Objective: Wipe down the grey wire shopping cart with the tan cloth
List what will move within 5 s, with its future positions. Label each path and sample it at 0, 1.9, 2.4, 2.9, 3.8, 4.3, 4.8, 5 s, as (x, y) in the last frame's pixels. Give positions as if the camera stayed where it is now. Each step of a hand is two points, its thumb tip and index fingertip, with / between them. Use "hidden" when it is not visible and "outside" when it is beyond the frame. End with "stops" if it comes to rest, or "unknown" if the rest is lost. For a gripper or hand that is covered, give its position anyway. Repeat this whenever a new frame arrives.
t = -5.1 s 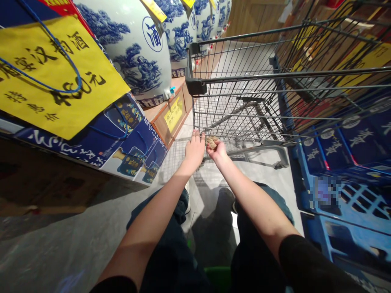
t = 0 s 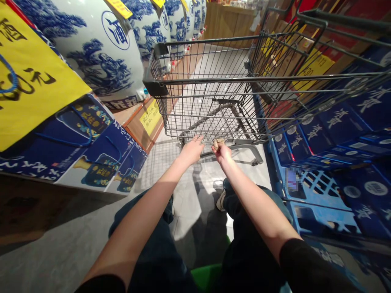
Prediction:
tan cloth: (218, 144) (224, 146) (215, 146) (205, 145) (214, 145) (190, 144) (188, 144) (171, 142)
left hand: (197, 151)/(203, 147) (197, 152)/(202, 148) (196, 153)/(202, 152) (202, 150)/(203, 141) (215, 147)/(213, 144) (190, 144)/(187, 141) (185, 144)/(182, 141) (172, 142)/(168, 141)
right hand: (216, 144)/(219, 143) (221, 139)/(225, 141) (214, 141)/(219, 143) (205, 142)/(208, 142) (237, 126)/(235, 117) (234, 127)/(234, 117) (207, 145)/(203, 129) (211, 142)/(207, 125)

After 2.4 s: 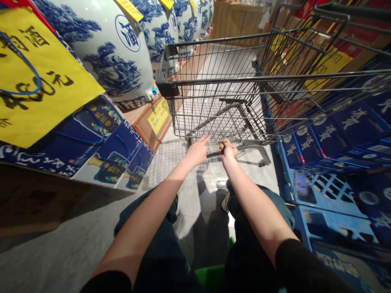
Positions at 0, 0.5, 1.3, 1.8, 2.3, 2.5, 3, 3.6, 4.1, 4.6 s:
tan cloth: (222, 146) (212, 144) (221, 144) (196, 143) (195, 143) (178, 141) (179, 141) (179, 141) (185, 142) (190, 142)
left hand: (203, 153)/(208, 152) (209, 149)/(210, 141) (222, 146)/(220, 143) (196, 144)/(193, 141) (191, 143)/(189, 140) (179, 141)/(175, 140) unknown
right hand: (220, 141)/(226, 143) (212, 141)/(215, 142) (245, 126)/(243, 116) (242, 127)/(242, 117) (214, 145)/(210, 128) (218, 142)/(214, 124) (214, 143)/(211, 129) stops

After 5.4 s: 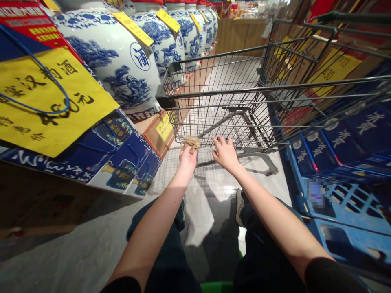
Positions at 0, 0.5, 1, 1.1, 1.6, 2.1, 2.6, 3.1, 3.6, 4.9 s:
tan cloth: (192, 143) (215, 147) (235, 152) (236, 154) (245, 153) (242, 153) (234, 152) (240, 151) (240, 150) (234, 154)
left hand: (194, 147)/(188, 143) (218, 151)/(216, 147) (229, 149)/(235, 139) (229, 149)/(234, 138) (224, 150)/(228, 138) (222, 151)/(223, 139) stops
right hand: (215, 151)/(212, 137) (216, 155)/(211, 145) (232, 155)/(234, 150) (235, 154)/(237, 150) (245, 152)/(251, 152) (241, 152)/(243, 152) (234, 150)/(237, 150) (241, 149)/(242, 148) (240, 149)/(242, 148) (235, 152)/(238, 151)

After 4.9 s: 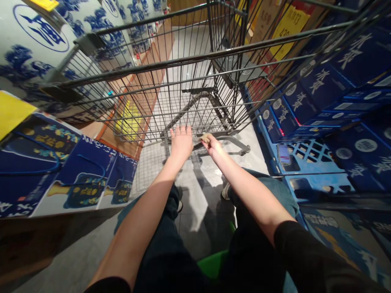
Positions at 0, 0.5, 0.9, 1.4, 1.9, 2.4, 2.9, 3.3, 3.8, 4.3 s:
tan cloth: (206, 138) (218, 134) (222, 134) (212, 138) (206, 140) (204, 141) (195, 142) (214, 137) (221, 140) (235, 131)
left hand: (188, 139)/(188, 126) (188, 139)/(189, 127) (188, 139)/(188, 126) (187, 139)/(186, 126) (187, 139)/(186, 126) (187, 140)/(186, 126) (187, 139)/(186, 127) (187, 140)/(187, 127) (201, 144)/(197, 134) (218, 142)/(221, 131)
right hand: (207, 136)/(210, 135) (214, 132)/(217, 131) (217, 132)/(221, 132) (214, 134)/(216, 133) (209, 137)/(212, 136) (204, 139)/(206, 137) (199, 140)/(201, 138) (215, 134)/(215, 135) (223, 137)/(225, 137) (236, 132)/(239, 130)

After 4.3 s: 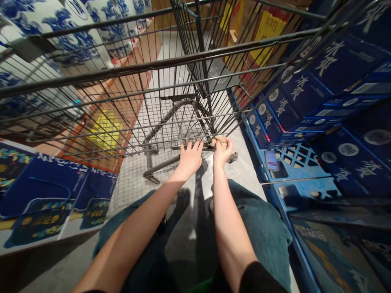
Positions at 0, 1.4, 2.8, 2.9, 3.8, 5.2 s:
tan cloth: (218, 142) (208, 154) (209, 151) (206, 151) (210, 147) hidden
right hand: (219, 143)/(222, 140) (208, 155)/(207, 150) (208, 151)/(208, 146) stops

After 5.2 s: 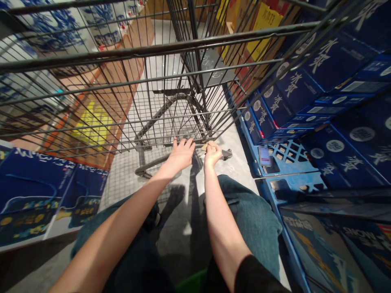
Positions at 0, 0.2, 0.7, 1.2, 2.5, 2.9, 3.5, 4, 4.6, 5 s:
tan cloth: hidden (207, 146) (213, 141) (224, 133) (222, 135) (222, 135) (221, 135) (221, 135) (216, 138) (222, 128)
left hand: (189, 155)/(195, 145) (188, 155)/(193, 145) (188, 155)/(193, 146) (188, 156)/(194, 145) (188, 155)/(196, 146) (188, 155)/(195, 147) (187, 154)/(194, 148) (192, 153)/(197, 145) (202, 135)/(209, 114) (202, 131)/(207, 111)

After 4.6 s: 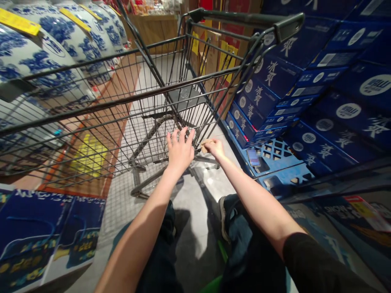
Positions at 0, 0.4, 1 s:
tan cloth: (204, 148) (207, 139) (203, 149)

